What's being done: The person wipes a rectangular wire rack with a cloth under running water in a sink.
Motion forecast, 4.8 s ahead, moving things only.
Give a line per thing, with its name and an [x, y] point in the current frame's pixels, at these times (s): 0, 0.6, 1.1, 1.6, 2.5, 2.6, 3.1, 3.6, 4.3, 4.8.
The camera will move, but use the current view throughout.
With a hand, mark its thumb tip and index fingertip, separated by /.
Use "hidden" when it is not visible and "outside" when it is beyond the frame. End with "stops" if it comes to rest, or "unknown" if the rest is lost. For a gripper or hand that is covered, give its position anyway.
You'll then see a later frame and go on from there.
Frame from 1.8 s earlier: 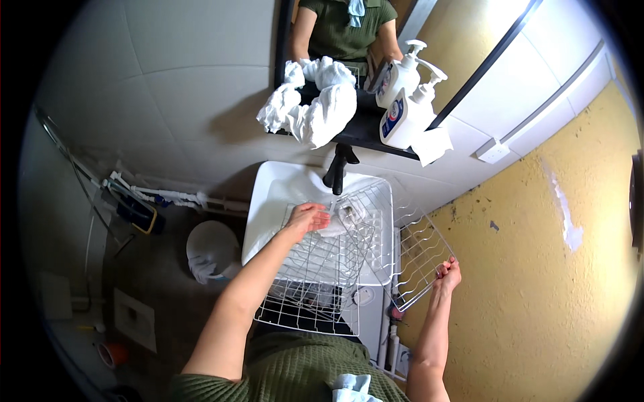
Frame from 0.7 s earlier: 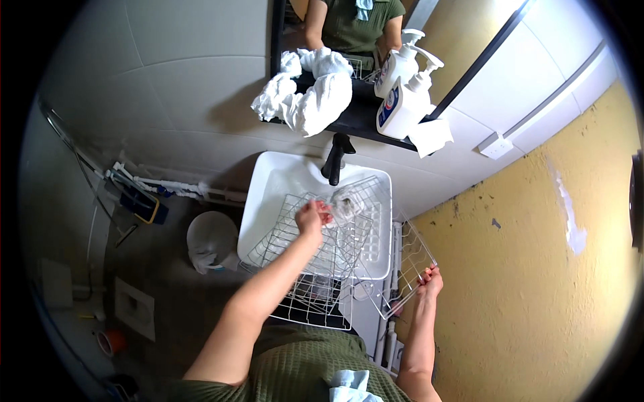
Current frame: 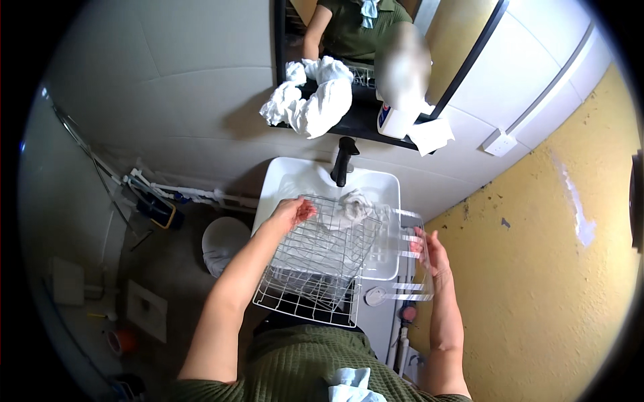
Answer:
wire dish rack with wavy bars: [367, 251] [361, 235] [372, 240] [357, 259] [312, 246] [306, 249] [284, 249] [291, 238] [277, 226] [290, 233]
left hand: [301, 195]/[310, 204] [294, 215]/[306, 217] [329, 209]/[329, 217] [346, 195]/[349, 201] [294, 217]/[292, 210] [289, 214]/[289, 207] [278, 214]/[279, 201] [266, 195]/[260, 185] [246, 202]/[232, 200] [257, 209]/[243, 208]
right hand: [437, 229]/[415, 230] [378, 254]/[364, 250] [388, 269]/[380, 265] [386, 296]/[376, 295] [396, 250]/[368, 255] [390, 227]/[379, 232] [322, 190]/[315, 202] [349, 202]/[343, 205] [328, 198]/[320, 206] [331, 184]/[324, 181]

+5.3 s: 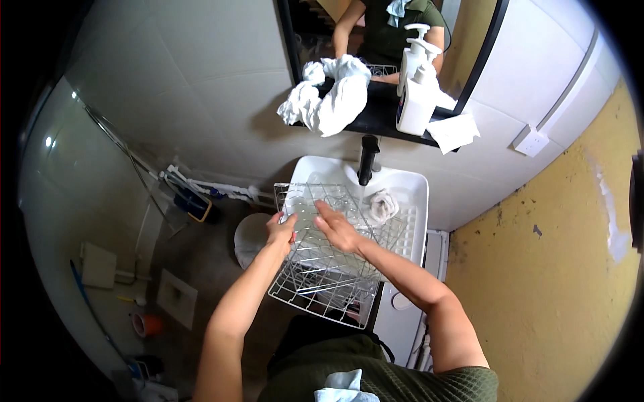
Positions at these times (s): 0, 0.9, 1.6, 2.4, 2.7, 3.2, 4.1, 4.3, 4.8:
wire dish rack with wavy bars: [322, 236] [330, 249] [321, 240] [304, 243] [318, 239] [351, 233] [363, 228] [364, 228] [361, 214]
left hand: [297, 214]/[286, 211] [302, 225]/[291, 215] [294, 215]/[284, 211] [249, 277]/[241, 273] [319, 286]/[334, 277] [293, 221]/[303, 221] [317, 208]/[328, 213] [319, 210]/[330, 214] [313, 202]/[322, 203]
right hand: [319, 217]/[322, 203] [342, 183]/[346, 181] [306, 248]/[311, 220] [394, 218]/[354, 230] [386, 246]/[382, 233] [413, 215]/[424, 207] [346, 222]/[344, 200] [381, 219]/[380, 197] [331, 219]/[345, 197]

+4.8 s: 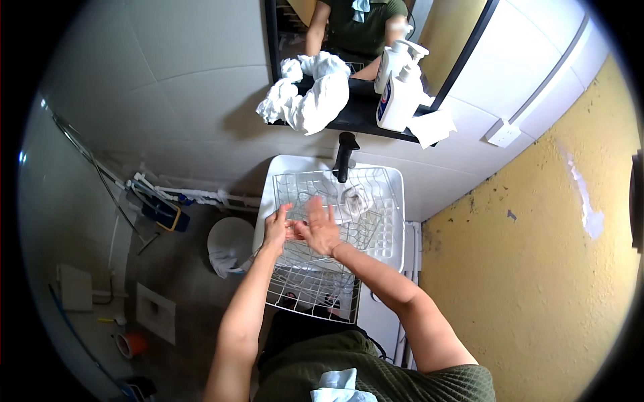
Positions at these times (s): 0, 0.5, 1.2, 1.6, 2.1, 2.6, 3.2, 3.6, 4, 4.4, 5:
wire dish rack with wavy bars: [332, 213] [338, 211] [339, 210] [341, 209] [340, 209] [342, 208] [340, 209] [329, 226] [273, 232] [309, 212] [286, 229]
left hand: [283, 205]/[291, 205] [285, 198]/[292, 195] [289, 198]/[296, 196] [292, 196]/[298, 194] [293, 197]/[298, 194] [297, 197]/[301, 194] [296, 195]/[301, 193] [284, 200]/[290, 201] [214, 241]/[226, 241] [297, 272]/[292, 252] [273, 247]/[268, 238]
right hand: [304, 221]/[314, 198] [333, 236]/[325, 219] [322, 218]/[329, 215] [326, 216]/[330, 214] [321, 216]/[327, 213] [321, 215]/[326, 214] [319, 217]/[326, 216] [325, 215]/[327, 216] [370, 220]/[363, 232] [346, 217]/[339, 207] [350, 213]/[348, 208]

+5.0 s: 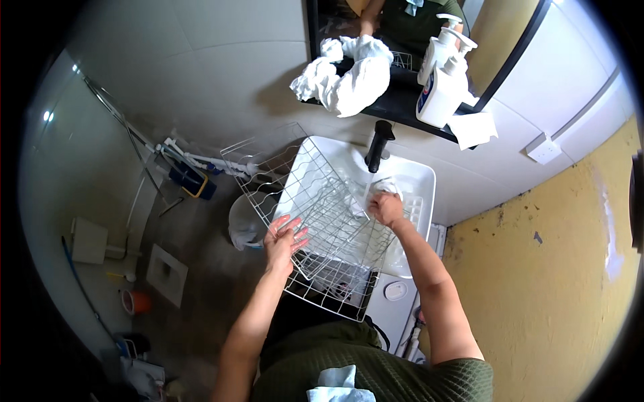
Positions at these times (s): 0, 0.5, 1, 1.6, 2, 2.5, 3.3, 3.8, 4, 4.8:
wire dish rack with wavy bars: [307, 211] [309, 219] [313, 221] [316, 226] [315, 220] [315, 218] [319, 224] [321, 220] stops
small white cloth: [380, 193] [386, 203] [375, 205] [367, 205] [357, 212] [370, 200] [364, 207] [369, 201] [360, 205] [349, 205]
left hand: [291, 228]/[287, 217] [294, 220]/[292, 215] [289, 216]/[290, 216] [289, 215]/[291, 215] [287, 214]/[289, 215] [287, 214]/[290, 215] [287, 216]/[289, 216] [293, 220]/[293, 217] stops
right hand: [376, 205]/[374, 200] [348, 213]/[350, 210] [341, 230]/[337, 226] [331, 226]/[326, 223] [376, 198]/[370, 184] [350, 214]/[354, 199] [335, 230]/[327, 221] [348, 221]/[340, 218] [336, 218]/[329, 212] [343, 191]/[336, 188]

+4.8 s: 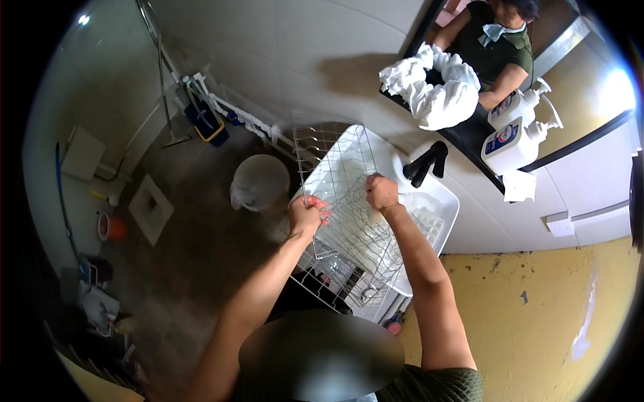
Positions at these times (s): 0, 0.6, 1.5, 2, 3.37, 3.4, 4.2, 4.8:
wire dish rack with wavy bars: [344, 211] [343, 207] [343, 204] [341, 207] [311, 187] [309, 182] [304, 174] [282, 157]
small white cloth: [377, 208] [375, 201] [360, 196] [355, 192] [397, 218] [396, 221] [407, 216] [407, 216]
left hand: [318, 205]/[318, 201] [315, 204]/[316, 202] [316, 200]/[317, 198] [315, 205]/[316, 201] [292, 202]/[293, 200] [288, 200]/[289, 198] [299, 203]/[301, 204] [266, 193]/[269, 192]
right hand: [371, 191]/[365, 185] [344, 199]/[336, 194] [355, 175]/[355, 171] [342, 171]/[345, 167] [400, 212]/[401, 201] [401, 216]/[404, 206] [362, 171]/[377, 164] [373, 172]/[361, 174]

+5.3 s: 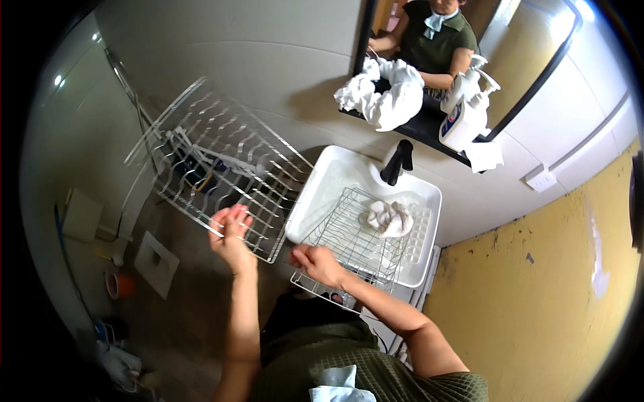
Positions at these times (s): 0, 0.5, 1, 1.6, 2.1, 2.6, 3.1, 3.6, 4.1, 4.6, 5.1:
wire dish rack with wavy bars: [226, 171] [230, 188] [288, 221] [295, 212] [303, 211] [309, 213] [314, 214] stops
rectangular wire grid rack: [352, 251] [358, 253] [372, 254] [372, 253] [359, 250] [375, 252] [369, 253] [362, 254] stops
small white cloth: [389, 218] [389, 218] [389, 218] [389, 218] [389, 218] [389, 218] [389, 218] [380, 212] [359, 210] [337, 216] [336, 211]
left hand: [228, 213]/[227, 210] [203, 220]/[205, 212] [252, 198]/[255, 201] [272, 175]/[271, 177] [285, 162]/[283, 160] [285, 173]/[283, 174] [292, 176]/[293, 172] [271, 195]/[256, 172] [292, 237]/[289, 233] [287, 232]/[294, 233] [284, 235]/[288, 233]
right hand: [303, 245]/[301, 250] [344, 291]/[343, 256] [386, 289]/[373, 274] [380, 287]/[369, 274] [358, 284]/[350, 268] [393, 257]/[388, 253] [373, 277]/[367, 263] [388, 220]/[380, 203] [355, 199]/[358, 192] [326, 229]/[321, 218] [337, 214]/[333, 207]

